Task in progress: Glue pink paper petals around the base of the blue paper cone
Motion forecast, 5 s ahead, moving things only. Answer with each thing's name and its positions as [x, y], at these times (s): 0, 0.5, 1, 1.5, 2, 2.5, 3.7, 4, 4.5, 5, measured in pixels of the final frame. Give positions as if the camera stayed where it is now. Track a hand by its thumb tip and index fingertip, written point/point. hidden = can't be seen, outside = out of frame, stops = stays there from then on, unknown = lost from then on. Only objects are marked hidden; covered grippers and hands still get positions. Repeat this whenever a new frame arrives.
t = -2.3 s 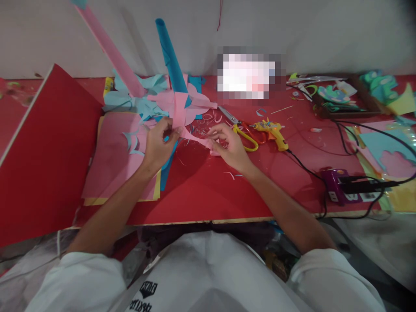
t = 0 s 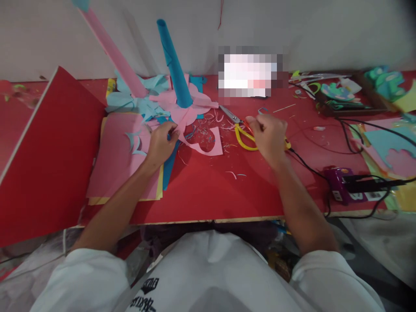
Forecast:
pink paper strip with curved cutouts: [194, 146] [192, 144] [171, 134] [203, 126] [183, 129] [191, 135] stops
yellow hot glue gun: [287, 144] [272, 128] [271, 128] [274, 113] [270, 105] [256, 113] [259, 112] [258, 113] stops
left hand: [178, 132]/[177, 135] [173, 124]/[175, 125] [153, 76]/[150, 76] [193, 112]/[208, 122] [216, 140]/[222, 133] [222, 155]/[223, 148] [206, 146]/[215, 140] [204, 145]/[217, 138] [213, 144]/[214, 146] [212, 142]/[211, 145]
right hand: [249, 116]/[260, 132] [268, 136]/[281, 134] [271, 137]/[277, 131] [273, 128]/[280, 107] [266, 120]/[272, 113] [248, 125]/[258, 117] [254, 122]/[262, 114] [255, 123]/[262, 115] [252, 123]/[261, 117] [247, 123]/[258, 117]

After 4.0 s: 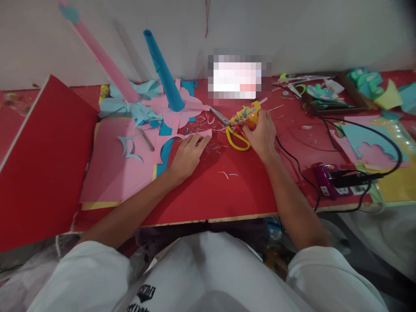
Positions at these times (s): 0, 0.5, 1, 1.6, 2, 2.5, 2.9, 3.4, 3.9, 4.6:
yellow hot glue gun: [247, 114] [247, 114] [244, 115] [229, 125] [228, 125] [226, 120] [229, 119] [229, 122] [228, 121] [229, 126]
left hand: [196, 147]/[209, 139] [204, 146]/[206, 147] [203, 144]/[203, 147] [202, 144]/[203, 147] [197, 147]/[203, 141] [199, 147]/[204, 140] [200, 146]/[204, 140] [200, 147]/[204, 141] [201, 146]/[205, 140] [204, 147]/[207, 142]
right hand: [245, 124]/[252, 116] [242, 124]/[250, 118] [237, 124]/[247, 118] [230, 132]/[234, 124] [231, 131]/[233, 124] [231, 128]/[231, 122] [236, 126]/[234, 121] [228, 130]/[234, 123] [233, 128]/[233, 121] [235, 133]/[234, 127]

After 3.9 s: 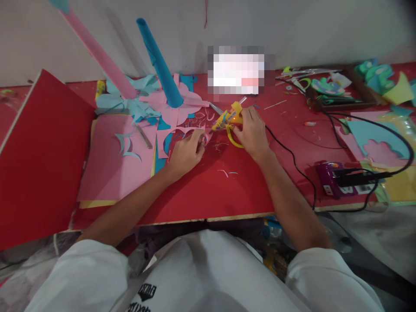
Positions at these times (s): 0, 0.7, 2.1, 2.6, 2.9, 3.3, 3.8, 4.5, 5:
pink paper strip with curved cutouts: [185, 130] [187, 131] [189, 132] [189, 132] [189, 132] [189, 132] [211, 137] [214, 140] [214, 109]
yellow hot glue gun: [228, 117] [228, 123] [229, 129] [238, 123] [253, 115] [257, 117] [266, 118] stops
left hand: [199, 144]/[204, 138] [203, 145]/[206, 140] [208, 147]/[208, 142] [206, 146]/[207, 148] [205, 147]/[206, 148] [204, 131]/[207, 130] [203, 134]/[205, 131] [208, 134]/[210, 137] [206, 107]/[204, 109]
right hand: [233, 125]/[233, 117] [235, 129]/[234, 123] [229, 137]/[231, 127] [238, 127]/[244, 124] [259, 112]/[259, 120] [261, 111]/[261, 112] [237, 121]/[231, 123] [236, 120]/[229, 123] [223, 124]/[225, 124]

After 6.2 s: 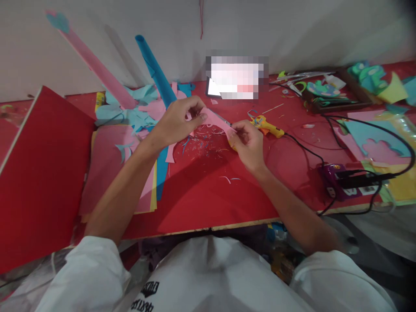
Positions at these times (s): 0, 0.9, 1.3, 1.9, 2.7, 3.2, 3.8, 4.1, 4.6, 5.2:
pink paper strip with curved cutouts: [211, 119] [200, 131] [198, 132] [200, 131] [204, 124] [214, 130] [212, 126] [212, 127] [207, 126] [208, 128]
left hand: [206, 115]/[202, 117] [199, 128]/[196, 130] [198, 121]/[203, 123] [196, 133]/[192, 129] [196, 121]/[196, 123] [202, 119]/[205, 125] [197, 119]/[203, 123] [197, 121]/[201, 127] [192, 119]/[195, 124] [193, 117]/[195, 124]
right hand: [228, 129]/[230, 134] [223, 139]/[224, 145] [222, 139]/[223, 146] [221, 140]/[223, 147] [226, 138]/[222, 138] [220, 140]/[222, 136] [230, 134]/[229, 138] [230, 132]/[230, 137] [237, 130]/[235, 131] [225, 137]/[226, 139]

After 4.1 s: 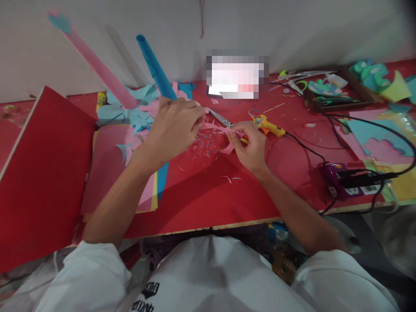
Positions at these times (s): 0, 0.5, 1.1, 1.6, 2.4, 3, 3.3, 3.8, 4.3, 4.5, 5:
pink paper strip with curved cutouts: [213, 127] [208, 126] [208, 127] [210, 133] [207, 129] [211, 135] [212, 135] [206, 128] [203, 123] [204, 129] [218, 146]
left hand: [198, 120]/[202, 126] [193, 118]/[196, 124] [193, 117]/[196, 124] [198, 122]/[202, 129] [190, 116]/[191, 126] [196, 126]/[200, 133] [195, 126]/[199, 132] [194, 119]/[195, 126] [188, 116]/[186, 121] [194, 119]/[199, 115] [211, 132]/[216, 137]
right hand: [231, 132]/[231, 137] [238, 129]/[236, 130] [226, 137]/[227, 138] [226, 136]/[222, 138] [248, 121]/[243, 134] [216, 143]/[218, 142] [221, 139]/[221, 141] [225, 135]/[226, 138] [231, 131]/[231, 134] [229, 133]/[228, 137] [223, 138]/[223, 138]

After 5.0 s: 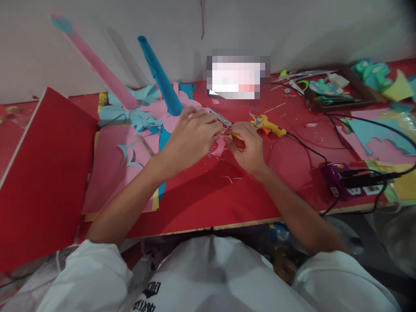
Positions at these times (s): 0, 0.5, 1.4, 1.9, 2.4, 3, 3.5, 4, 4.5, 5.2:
pink paper strip with curved cutouts: [219, 146] [220, 145] [218, 129] [220, 134] [209, 112] [208, 112] [196, 122] [206, 120] [208, 165] [213, 165]
left hand: [212, 132]/[216, 137] [220, 132]/[222, 137] [216, 123]/[221, 123] [213, 126]/[225, 126] [198, 109]/[207, 107] [197, 109]/[205, 109] [200, 119]/[210, 118] [197, 118]/[212, 113] [211, 139]/[213, 150] [215, 144]/[214, 145]
right hand: [224, 138]/[223, 138] [221, 140]/[223, 143] [222, 139]/[224, 141] [222, 139]/[223, 140] [251, 121]/[249, 128] [248, 125]/[244, 138] [247, 129]/[243, 144] [221, 140]/[222, 142] [218, 138]/[219, 134] [238, 125]/[237, 144]

